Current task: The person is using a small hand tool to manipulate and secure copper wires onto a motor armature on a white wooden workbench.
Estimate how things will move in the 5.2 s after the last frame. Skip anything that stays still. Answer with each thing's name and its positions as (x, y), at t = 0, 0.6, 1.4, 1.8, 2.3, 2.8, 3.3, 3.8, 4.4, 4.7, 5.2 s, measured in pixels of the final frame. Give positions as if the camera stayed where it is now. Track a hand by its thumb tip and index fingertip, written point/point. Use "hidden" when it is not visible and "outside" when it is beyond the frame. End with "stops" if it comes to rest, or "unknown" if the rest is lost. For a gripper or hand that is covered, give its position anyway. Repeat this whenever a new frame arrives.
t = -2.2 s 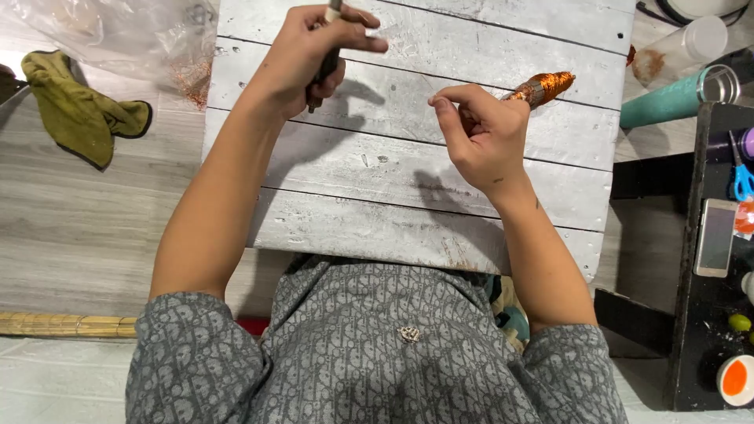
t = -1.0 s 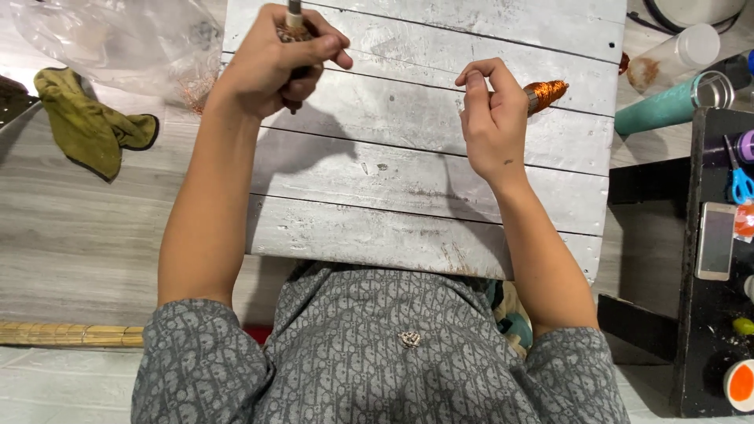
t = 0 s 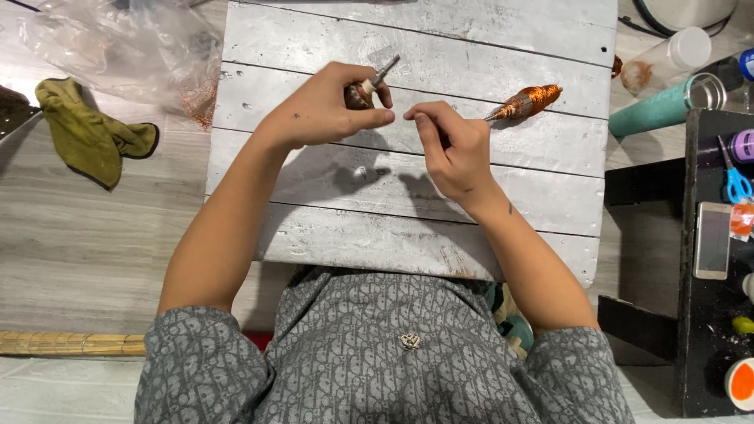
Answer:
dark motor armature with steel shaft: (359, 94) (377, 135) (368, 118) (378, 112) (371, 103) (371, 100) (375, 105) (374, 104) (370, 96) (376, 133) (378, 155)
left hand: (395, 115)/(382, 116) (398, 111)/(418, 134) (387, 87)/(386, 87) (397, 120)/(390, 99) (391, 106)/(387, 99) (391, 101)/(383, 92) (399, 107)/(391, 87) (395, 104)/(392, 95) (390, 94)/(386, 89) (405, 128)/(398, 130) (400, 147)/(399, 147)
right hand: (420, 116)/(408, 117) (423, 113)/(419, 117) (424, 111)/(419, 101) (422, 115)/(419, 113) (416, 118)/(409, 107) (416, 120)/(406, 109) (419, 115)/(413, 107) (418, 117)/(412, 112) (418, 127)/(408, 130) (419, 124)/(411, 139) (415, 127)/(411, 143)

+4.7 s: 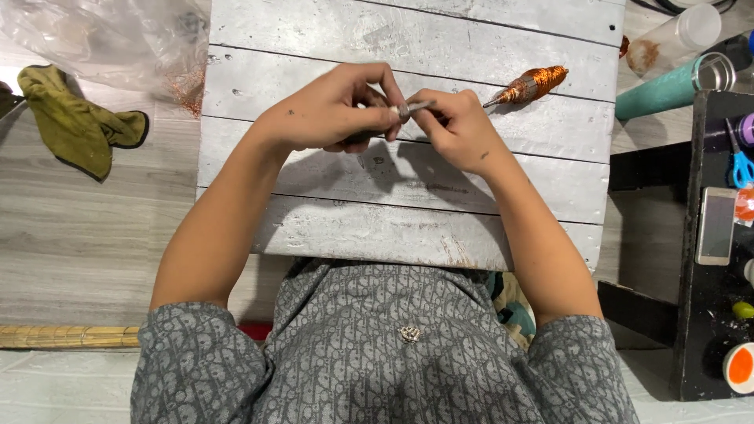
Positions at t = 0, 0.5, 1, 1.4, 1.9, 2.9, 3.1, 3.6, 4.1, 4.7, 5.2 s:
dark motor armature with steel shaft: (371, 121) (374, 144) (370, 129) (370, 148) (360, 128) (357, 124) (357, 131) (361, 138) (354, 151) (355, 126) (367, 149)
left hand: (402, 115)/(395, 117) (397, 135)/(396, 135) (399, 114)/(396, 115) (394, 144)/(395, 144) (389, 118)/(392, 117) (379, 113)/(380, 113) (387, 121)/(383, 125) (382, 140)/(383, 140) (382, 155)/(381, 157) (382, 131)/(377, 137) (379, 171)/(380, 164)
right hand: (417, 110)/(409, 126) (412, 114)/(408, 130) (415, 113)/(419, 140) (417, 114)/(415, 129) (403, 123)/(412, 142) (401, 135)/(409, 140) (407, 129)/(410, 146) (410, 141)/(410, 144) (411, 128)/(408, 137) (398, 134)/(402, 148) (413, 118)/(403, 123)

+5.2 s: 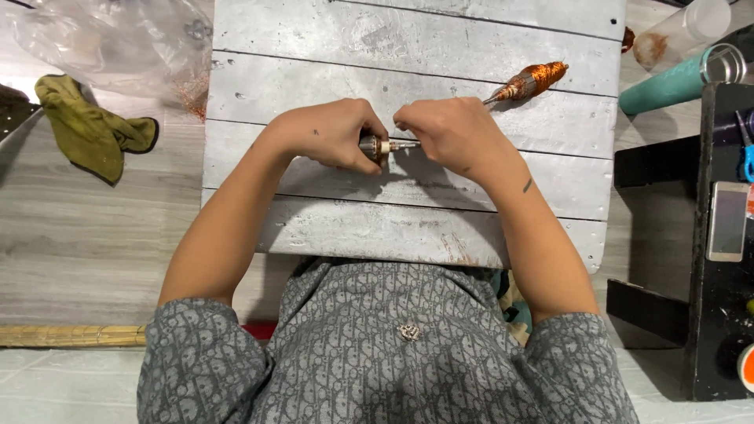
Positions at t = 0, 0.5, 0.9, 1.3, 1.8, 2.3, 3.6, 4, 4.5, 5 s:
dark motor armature with steel shaft: (365, 147) (367, 103) (373, 119) (379, 123) (384, 141) (386, 138) (375, 105) (384, 134) (386, 156) (385, 149)
left hand: (376, 169)/(379, 162) (385, 111)/(375, 111) (389, 138)/(377, 133) (384, 132)/(371, 127) (376, 142)/(375, 141) (393, 150)/(379, 153) (384, 116)/(375, 113) (378, 139)/(371, 134) (384, 168)/(375, 161) (395, 164)/(389, 164)
right hand: (410, 116)/(400, 121) (402, 122)/(407, 130) (419, 103)/(416, 116) (408, 129)/(401, 135) (416, 120)/(427, 134) (421, 102)/(418, 108) (408, 124)/(420, 133) (405, 138)/(408, 141) (417, 120)/(412, 126) (410, 118)/(403, 129)

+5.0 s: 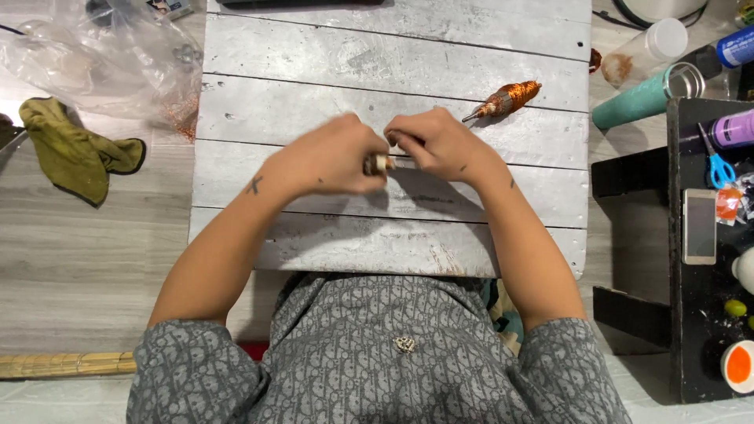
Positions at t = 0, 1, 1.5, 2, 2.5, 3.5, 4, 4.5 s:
dark motor armature with steel shaft: (371, 164) (347, 119) (346, 121) (367, 161) (356, 131) (354, 129) (351, 130) (361, 169)
left hand: (381, 178)/(376, 178) (347, 128)/(337, 134) (355, 134)/(336, 147) (368, 177)/(352, 168) (369, 143)/(342, 157) (365, 138)/(343, 151) (348, 142)/(334, 145) (367, 181)/(343, 183)
right hand: (395, 134)/(388, 145) (389, 161)/(400, 173) (391, 145)/(399, 160) (396, 142)/(398, 156) (382, 146)/(394, 160) (386, 140)/(393, 152) (381, 149)/(382, 158) (390, 140)/(393, 150)

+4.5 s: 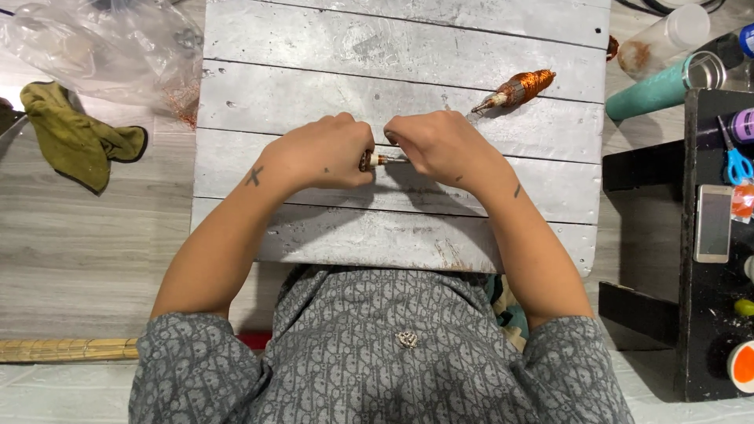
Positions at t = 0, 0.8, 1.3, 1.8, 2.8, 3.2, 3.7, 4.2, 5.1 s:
dark motor armature with steel shaft: (365, 160) (365, 141) (368, 158) (365, 165) (359, 109) (363, 155) (363, 129) (363, 94) (304, 50)
thin copper wire strand: hidden hidden hidden (388, 145) hidden hidden hidden (404, 95) (419, 67)
left hand: (372, 173)/(347, 175) (368, 156)/(353, 154) (372, 169)/(354, 170) (380, 181)/(350, 183) (368, 115)/(349, 129) (375, 168)/(349, 171) (372, 140)/(360, 129) (388, 78)/(382, 109) (321, 16)/(310, 65)
right hand: (396, 131)/(399, 141) (391, 145)/(399, 157) (398, 134)/(397, 140) (400, 125)/(395, 129) (397, 135)/(396, 140) (403, 131)/(396, 138) (390, 127)/(393, 131) (401, 109)/(401, 89) (451, 77)/(442, 82)

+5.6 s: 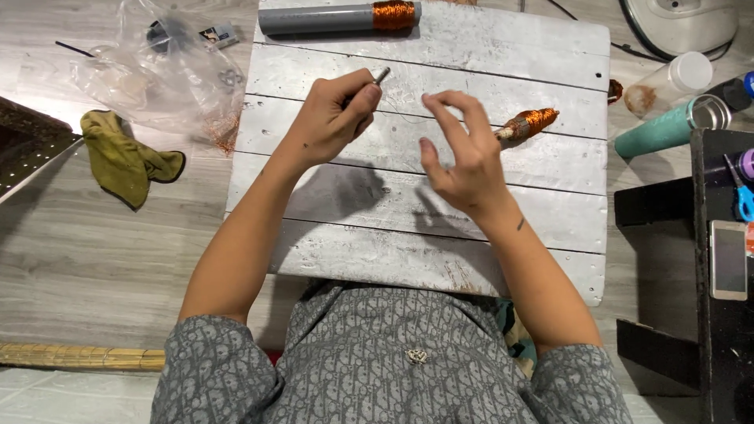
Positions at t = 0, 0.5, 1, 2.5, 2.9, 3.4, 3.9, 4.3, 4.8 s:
dark motor armature with steel shaft: (355, 100) (376, 122) (374, 122) (381, 132) (379, 130) (382, 131) (375, 123) stops
thin copper wire strand: (406, 104) (411, 120) (411, 123) (415, 130) (414, 127) (415, 130) (413, 124) (410, 124) (410, 129)
left hand: (378, 87)/(367, 116) (400, 110)/(391, 140) (400, 110)/(391, 140) (408, 123)/(396, 148) (403, 122)/(394, 146) (407, 126)/(393, 144) (403, 116)/(386, 139) (406, 120)/(394, 138) (400, 112)/(401, 133)
right hand: (426, 135)/(426, 98) (425, 125)/(414, 125) (410, 137)/(412, 125) (429, 126)/(416, 122) (422, 132)/(414, 125) (427, 140)/(415, 130) (419, 137)/(423, 124) (410, 134)/(415, 129) (422, 130)/(416, 134)

